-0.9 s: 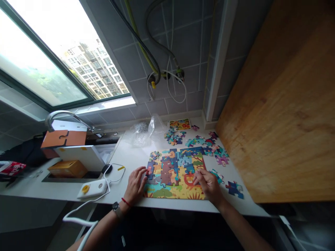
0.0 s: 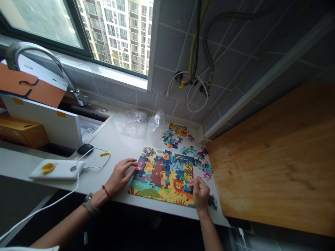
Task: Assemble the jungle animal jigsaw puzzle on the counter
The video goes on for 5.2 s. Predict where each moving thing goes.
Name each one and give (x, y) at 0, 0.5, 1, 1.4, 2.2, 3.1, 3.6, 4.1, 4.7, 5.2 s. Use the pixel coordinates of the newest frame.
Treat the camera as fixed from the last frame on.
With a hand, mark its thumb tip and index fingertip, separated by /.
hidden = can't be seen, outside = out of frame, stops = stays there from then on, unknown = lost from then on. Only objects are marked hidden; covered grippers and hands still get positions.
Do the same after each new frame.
blue and orange puzzle piece: (149, 151) (148, 151) (150, 152) (165, 158) (166, 157) stops
left hand: (136, 167)/(138, 166) (150, 154)/(150, 147) (150, 153)/(154, 148) (164, 156)/(168, 156) (163, 159)/(168, 160) stops
right hand: (195, 177)/(188, 186) (186, 177)/(186, 189) (182, 179)/(178, 174) (185, 175)/(184, 169) (182, 178)/(179, 171) (176, 182)/(170, 172) (175, 186)/(169, 174) (178, 178)/(177, 167) (177, 178)/(174, 167) (177, 177)/(173, 168)

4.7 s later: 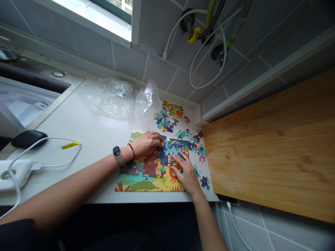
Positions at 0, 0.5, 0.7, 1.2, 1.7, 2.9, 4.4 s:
blue and orange puzzle piece: (162, 143) (162, 143) (162, 143) (162, 143) (163, 143) (164, 129) hidden
left hand: (157, 145)/(161, 148) (157, 145)/(162, 148) (158, 146)/(162, 148) (161, 155)/(162, 148) (161, 155)/(162, 148) (161, 154)/(167, 130) (149, 119)/(154, 121)
right hand: (173, 166)/(171, 155) (174, 165)/(170, 156) (174, 165)/(170, 157) (174, 165)/(170, 157) (173, 165)/(172, 158) (187, 150)/(185, 145) (180, 149)/(180, 141)

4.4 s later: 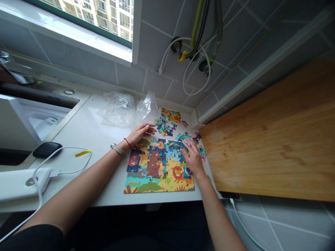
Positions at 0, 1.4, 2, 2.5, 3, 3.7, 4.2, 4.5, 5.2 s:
left hand: (151, 125)/(155, 127) (132, 170)/(138, 158) (133, 171)/(137, 158) (133, 170)/(138, 161) (134, 170)/(139, 161) (134, 169)/(140, 160) (135, 157)/(140, 146) (136, 156)/(142, 144) (138, 163)/(141, 155)
right hand: (180, 150)/(180, 143) (148, 177)/(147, 160) (146, 176)/(145, 163) (146, 174)/(144, 162) (146, 174)/(144, 163) (145, 174)/(142, 163) (144, 174)/(140, 166) (144, 174)/(140, 166) (145, 173)/(143, 163)

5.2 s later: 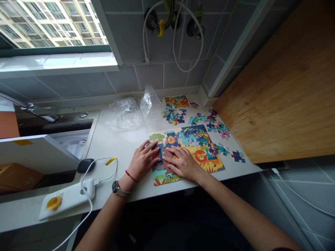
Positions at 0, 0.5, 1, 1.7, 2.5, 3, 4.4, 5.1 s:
left hand: (158, 158)/(159, 149) (145, 157)/(150, 149) (150, 163)/(152, 153) (154, 166)/(153, 153) (147, 160)/(152, 150) (151, 164)/(154, 157) (150, 164)/(151, 156) (147, 164)/(150, 161)
right hand: (168, 165)/(163, 157) (170, 165)/(164, 155) (169, 170)/(163, 158) (170, 165)/(165, 158) (174, 158)/(167, 152) (173, 159)/(167, 157) (232, 155)/(228, 147) (216, 154)/(210, 141)

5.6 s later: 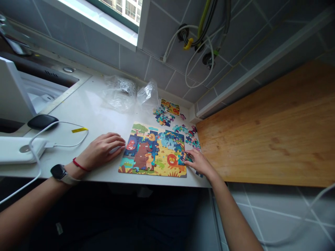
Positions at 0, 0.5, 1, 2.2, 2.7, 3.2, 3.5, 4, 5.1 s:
pink puzzle piece: (197, 150) (197, 150) (196, 150) (196, 151) (167, 155) stops
teal puzzle piece: (189, 158) (189, 158) (189, 158) (189, 158) (188, 157) (188, 156) (187, 155) (190, 162) (176, 157)
left hand: (123, 148)/(125, 148) (125, 152)/(127, 147) (123, 148)/(122, 147) (123, 147)/(123, 147) (122, 145)/(122, 145) (122, 144)/(122, 144) (121, 143)/(121, 144) (123, 147)/(123, 147) (144, 157)/(150, 154)
right hand: (185, 162)/(183, 152) (198, 147)/(196, 136) (196, 153)/(193, 142) (193, 153)/(194, 146) (177, 151)/(177, 143) (178, 152)/(177, 144) (182, 156)/(181, 150) (187, 159)/(187, 159) (177, 163)/(175, 158)

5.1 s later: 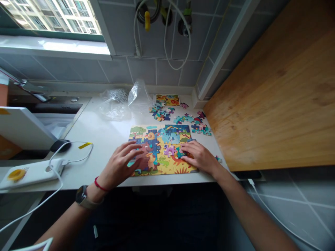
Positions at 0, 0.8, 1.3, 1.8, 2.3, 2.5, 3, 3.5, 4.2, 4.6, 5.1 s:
teal puzzle piece: (181, 151) (184, 147) (202, 145) (196, 149) (195, 150) (195, 151) (194, 153) stops
left hand: (140, 158)/(145, 153) (169, 157)/(175, 152) (175, 157)/(178, 149) (173, 155)/(176, 143) (171, 163)/(178, 154) (173, 166)/(180, 156) (191, 137)/(194, 131) (197, 131)/(204, 127) (198, 129)/(203, 126) (201, 130)/(207, 126) (198, 117)/(197, 117)
right hand: (182, 157)/(179, 152) (190, 149)/(185, 148) (200, 143)/(198, 142) (196, 146)/(192, 145) (196, 145)/(193, 146) (193, 146)/(192, 149) (190, 149)/(190, 153) stops

